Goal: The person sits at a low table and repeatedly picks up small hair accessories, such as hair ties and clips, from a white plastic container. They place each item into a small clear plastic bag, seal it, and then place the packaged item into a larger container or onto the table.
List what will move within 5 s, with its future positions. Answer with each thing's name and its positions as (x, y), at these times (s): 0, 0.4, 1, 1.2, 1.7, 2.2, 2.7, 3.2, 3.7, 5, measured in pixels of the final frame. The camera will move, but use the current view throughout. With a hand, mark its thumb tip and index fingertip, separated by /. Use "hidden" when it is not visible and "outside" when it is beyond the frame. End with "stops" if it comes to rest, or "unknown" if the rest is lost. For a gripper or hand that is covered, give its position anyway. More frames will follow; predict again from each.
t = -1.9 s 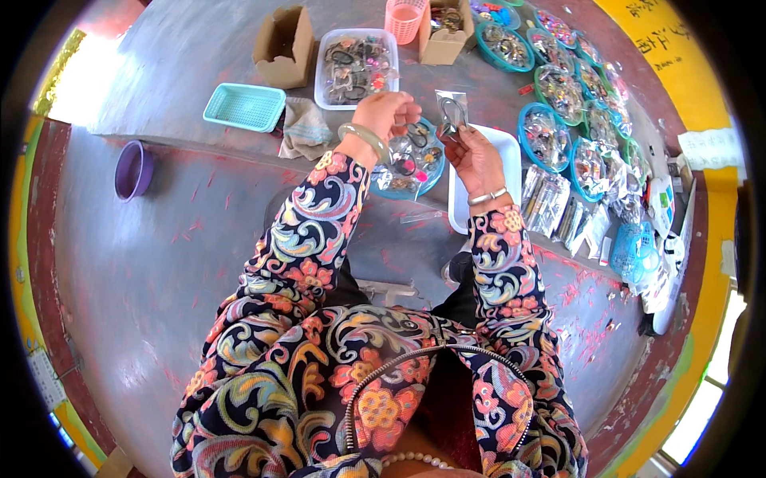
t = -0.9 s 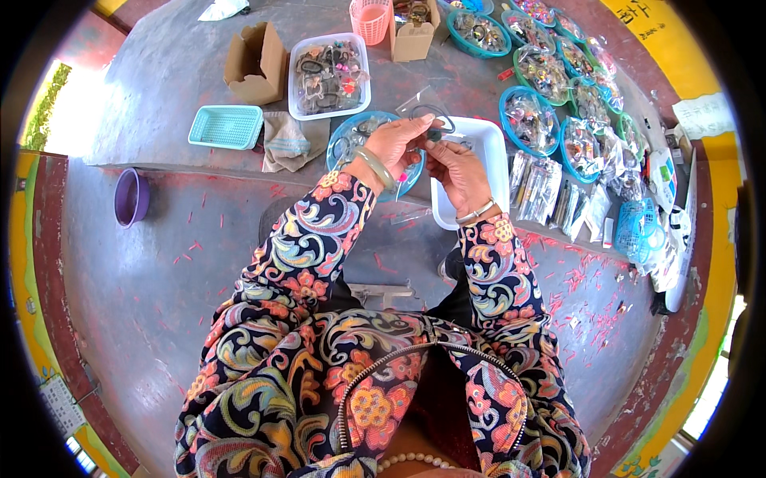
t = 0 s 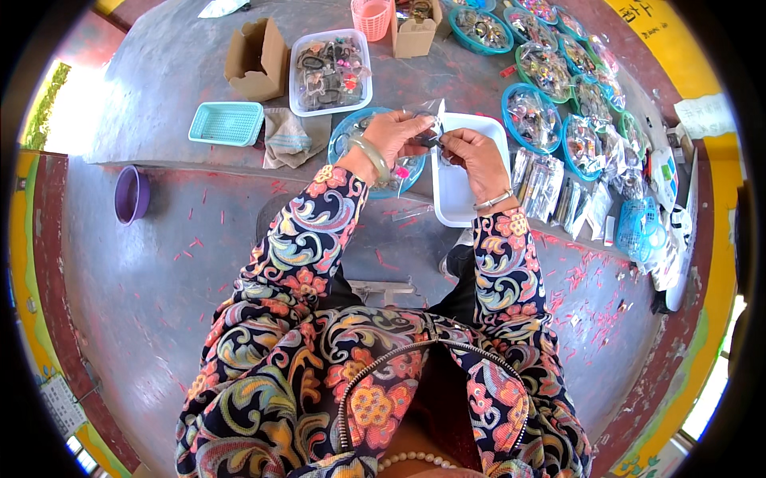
black hair tie with green bead in clear bag: (429, 125) (431, 117) (434, 117) (435, 118) (433, 117) (438, 130) (443, 138) (444, 137) (443, 139) (440, 148)
left hand: (427, 120)/(428, 124) (427, 126)/(429, 125) (428, 134)/(422, 132) (428, 131)/(425, 132) (430, 131)/(431, 134) (438, 145)/(436, 145) (438, 150)/(437, 151) (438, 152)/(442, 152) (440, 147)/(441, 147) (440, 142)/(442, 150)
right hand: (446, 137)/(443, 141) (447, 138)/(444, 139) (445, 139)/(444, 138) (445, 140)/(443, 140) (444, 141)/(442, 144) (456, 129)/(451, 133) (457, 127)/(451, 127) (469, 125)/(462, 125) (460, 125)/(454, 128) (460, 124)/(454, 127)

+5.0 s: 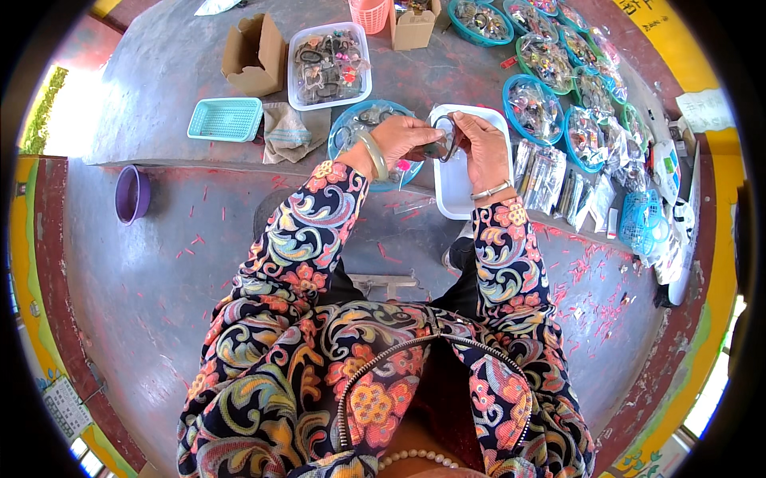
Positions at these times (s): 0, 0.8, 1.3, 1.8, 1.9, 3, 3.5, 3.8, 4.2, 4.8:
black hair tie with green bead in clear bag: (439, 139) (433, 130) (417, 108) (419, 115) (419, 115) (419, 113) (479, 110) (483, 145) stops
left hand: (440, 133)/(442, 141) (430, 127)/(430, 132) (420, 113)/(421, 112) (425, 120)/(426, 120) (425, 119)/(426, 120) (410, 93)/(427, 108) (403, 86)/(419, 103) (404, 92)/(419, 109) (388, 83)/(406, 97) (338, 70)/(358, 75)
right hand: (460, 115)/(453, 118) (447, 122)/(444, 124) (444, 124)/(442, 127) (447, 128)/(444, 127) (446, 129)/(442, 128) (443, 124)/(440, 127) (498, 120)/(495, 121) (495, 148)/(494, 151) (496, 152)/(494, 155) (395, 156)/(402, 147)

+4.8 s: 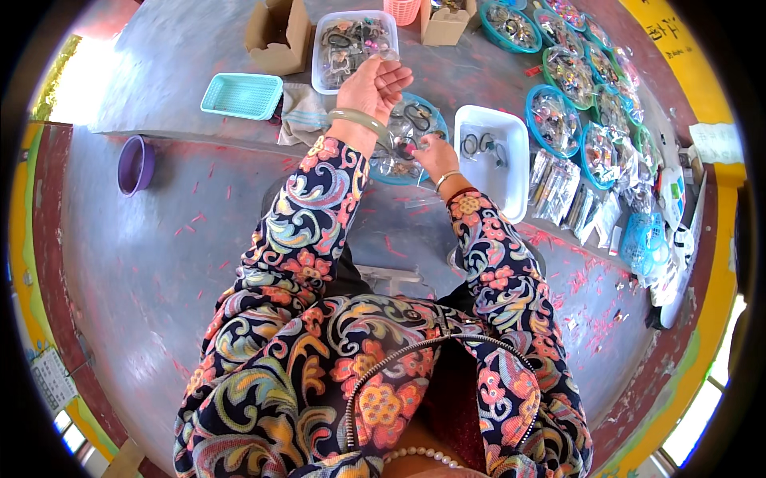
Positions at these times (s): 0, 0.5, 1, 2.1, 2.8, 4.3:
dark brown hair tie in clear bag: (406, 148) (404, 151) (419, 141) (460, 142) (460, 134) (471, 126)
left hand: (376, 57)/(396, 65) (389, 63)/(404, 70) (390, 63)/(405, 71) (458, 124)/(461, 130) (457, 119)/(456, 126) (456, 134)/(458, 133)
right hand: (416, 151)/(423, 143) (413, 147)/(416, 149) (427, 132)/(427, 135) (483, 121)/(474, 124) stops

